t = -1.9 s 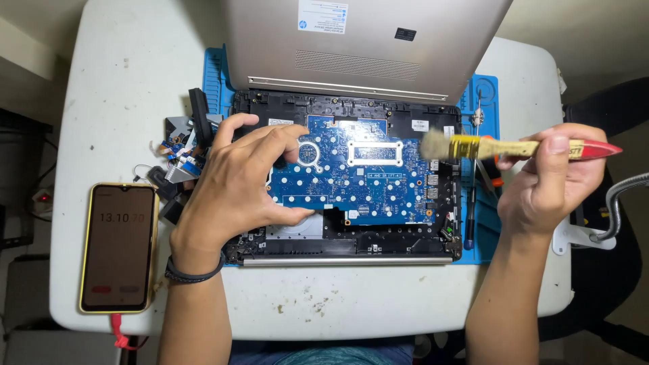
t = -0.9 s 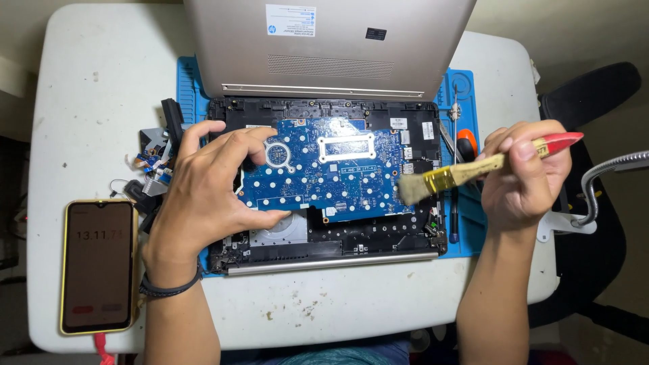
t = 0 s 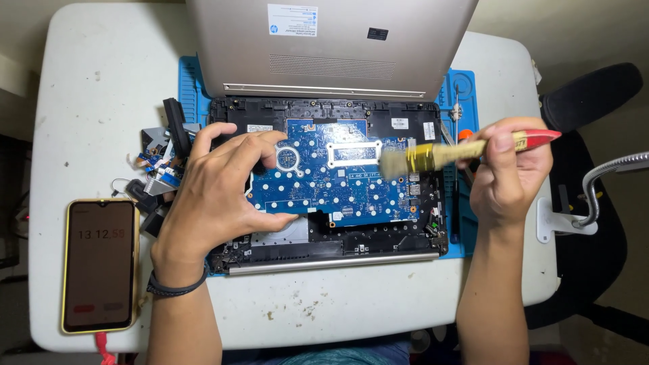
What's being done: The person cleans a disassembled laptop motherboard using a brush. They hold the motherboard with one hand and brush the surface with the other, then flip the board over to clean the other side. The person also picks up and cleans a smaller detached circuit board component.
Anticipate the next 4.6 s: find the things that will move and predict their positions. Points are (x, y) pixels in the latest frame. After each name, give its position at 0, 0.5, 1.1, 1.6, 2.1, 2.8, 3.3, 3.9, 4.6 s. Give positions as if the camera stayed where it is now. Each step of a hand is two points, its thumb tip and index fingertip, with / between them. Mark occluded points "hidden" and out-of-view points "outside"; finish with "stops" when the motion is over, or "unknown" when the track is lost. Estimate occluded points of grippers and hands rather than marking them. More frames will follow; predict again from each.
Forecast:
paintbrush with red-tipped wooden handle: (469, 150) (454, 151) (457, 154) (426, 148) (391, 138) (378, 170) (379, 147) (401, 155) (402, 158)
left hand: (296, 219)/(272, 164) (297, 216)/(279, 157) (304, 220)/(298, 146) (306, 221)/(294, 153) (307, 223)/(289, 165) (307, 224)/(290, 161) (309, 226)/(288, 166) (304, 222)/(284, 164) (307, 226)/(297, 167)
right hand: (500, 135)/(491, 136) (482, 139)/(478, 139) (489, 145)/(486, 142) (450, 146)/(449, 138) (411, 140)/(409, 132) (387, 152)/(383, 159) (396, 137)/(392, 135) (420, 138)/(412, 138) (423, 140)/(413, 142)

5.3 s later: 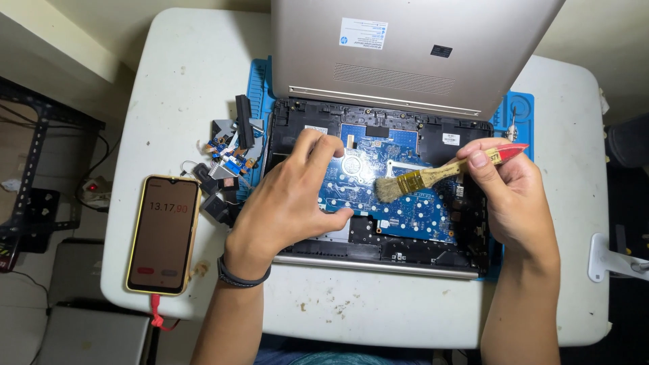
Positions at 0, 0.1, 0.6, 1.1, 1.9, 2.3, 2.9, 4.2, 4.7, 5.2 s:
paintbrush with red-tipped wooden handle: (451, 169) (450, 169) (447, 158) (432, 153) (407, 155) (402, 143) (397, 158) (389, 180) (405, 176) (347, 205)
left hand: (345, 211)/(337, 162) (345, 219)/(338, 161) (314, 203)/(331, 165) (329, 210)/(331, 169) (333, 214)/(325, 165) (330, 214)/(324, 165) (327, 213)/(320, 175) (314, 212)/(317, 178) (316, 211)/(319, 173) (302, 154)/(315, 160)
right hand: (476, 153)/(463, 154) (475, 152)/(462, 153) (472, 147)/(464, 145) (451, 147)/(444, 143) (420, 151)/(413, 144) (414, 140)/(409, 136) (409, 153)/(401, 151) (400, 168)/(397, 170) (417, 162)/(414, 169) (349, 208)/(349, 197)

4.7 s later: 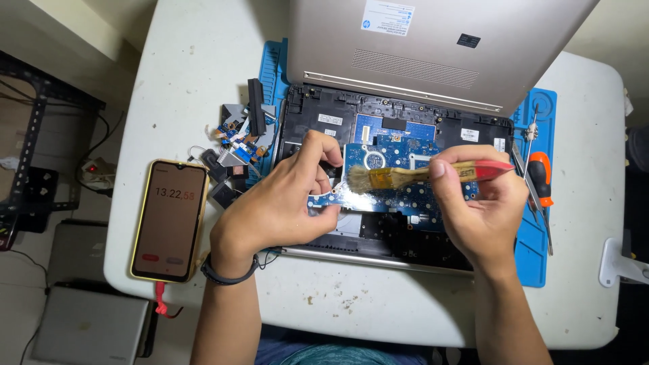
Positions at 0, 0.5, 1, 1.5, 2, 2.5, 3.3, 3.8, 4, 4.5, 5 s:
blue laptop motherboard: (404, 176) (403, 179) (402, 177) (409, 185) (411, 187) (411, 184) stops
paintbrush with red-tipped wooden handle: (426, 174) (365, 203) (375, 207) (500, 181) (437, 165) (493, 152) (535, 193) (530, 164) (560, 167) (572, 187) (570, 185)
left hand: (330, 207)/(336, 168) (322, 147)/(332, 154) (322, 145)/(334, 158) (338, 165)/(335, 159) (342, 219)/(368, 153) (339, 211)/(357, 147) (346, 214)/(367, 143) (350, 214)/(363, 143) (348, 215)/(362, 147) (347, 215)/(359, 160) (347, 215)/(357, 162)
right hand: (440, 161)/(436, 168) (366, 206)/(367, 194) (383, 207)/(384, 201) (513, 159)/(514, 168) (452, 161)/(448, 156) (509, 140)/(506, 143) (547, 169)/(547, 175) (554, 148)/(553, 151) (583, 149)/(587, 155) (594, 159)/(592, 170) (583, 158)/(579, 167)

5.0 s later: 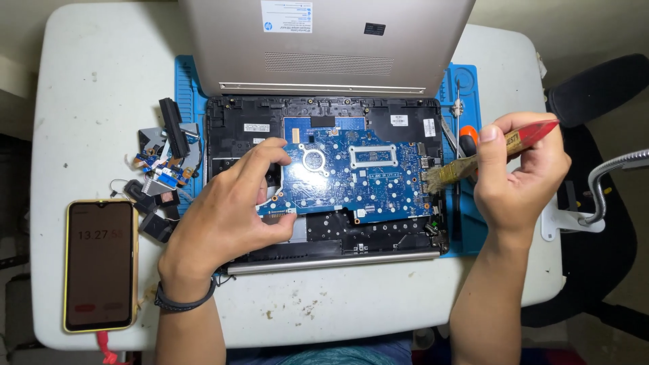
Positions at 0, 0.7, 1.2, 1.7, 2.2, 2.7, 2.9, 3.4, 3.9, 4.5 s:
blue laptop motherboard: (345, 176) (342, 176) (343, 176) (344, 176) (349, 175) (334, 182) (330, 183) stops
paintbrush with red-tipped wooden handle: (487, 154) (499, 132) (506, 132) (502, 136) (506, 137) (497, 142) (500, 140) (481, 144) (470, 162) (512, 146)
left hand: (287, 220)/(285, 166) (287, 220)/(282, 171) (284, 221)/(273, 178) (286, 222)/(278, 176) (295, 221)/(286, 182) (273, 228)/(259, 184) (272, 228)/(257, 182) stops
right hand: (492, 126)/(492, 136) (518, 106)/(521, 113) (526, 109)/(531, 117) (518, 110)/(521, 120) (525, 110)/(528, 118) (517, 116)/(523, 124) (516, 115)/(523, 123) (494, 117)/(498, 125) (479, 133)/(482, 139) (523, 114)/(531, 126)

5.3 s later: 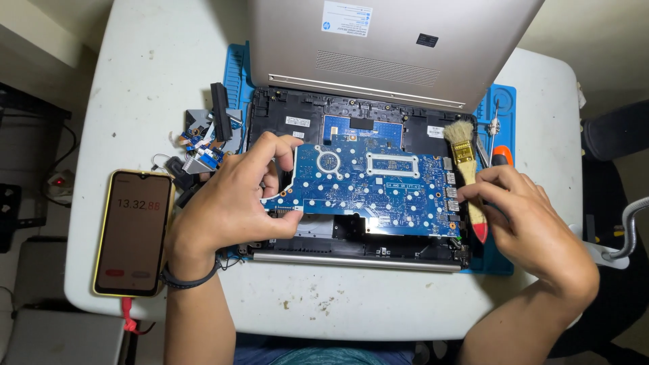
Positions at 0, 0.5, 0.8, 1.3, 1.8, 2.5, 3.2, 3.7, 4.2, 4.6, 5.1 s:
blue laptop motherboard: (358, 184) (356, 182) (360, 187) (364, 191) (371, 191) (365, 166) (371, 154) (363, 157) (360, 173) (360, 173) (357, 165)
left hand: (298, 213)/(289, 177) (290, 214)/(283, 173) (296, 218)/(290, 178) (299, 220)/(299, 177) (289, 210)/(290, 142) (293, 189)/(314, 147) (297, 184)/(300, 144) (292, 171)/(300, 141) (287, 175)/(279, 192) (290, 171)/(281, 193) (289, 171)/(297, 135)
right hand: (495, 210)/(458, 201) (464, 223)/(469, 151) (443, 256)/(454, 149) (427, 255)/(430, 167) (462, 239)/(456, 179) (490, 214)/(453, 193) (521, 164)/(510, 192) (434, 210)/(475, 113) (439, 192)/(457, 131) (437, 189)/(450, 129) (440, 187)/(466, 126)

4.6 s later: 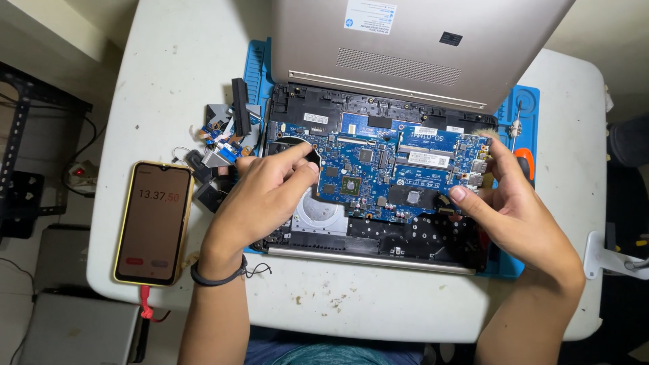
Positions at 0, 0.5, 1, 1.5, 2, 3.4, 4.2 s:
blue laptop motherboard: (378, 170) (375, 162) (372, 160) (373, 165) (361, 178) (370, 164) (372, 166)
left hand: (309, 166)/(299, 188) (308, 167)/(316, 131) (301, 166)/(311, 126) (302, 171)/(313, 143) (289, 169)/(303, 172) (317, 201)/(316, 136) (316, 197)/(318, 159)
right hand: (457, 189)/(471, 129) (459, 188)/(489, 126) (440, 219)/(494, 121) (438, 222)/(476, 135) (427, 233)/(452, 147) (432, 222)/(470, 137) (437, 221)/(473, 136)

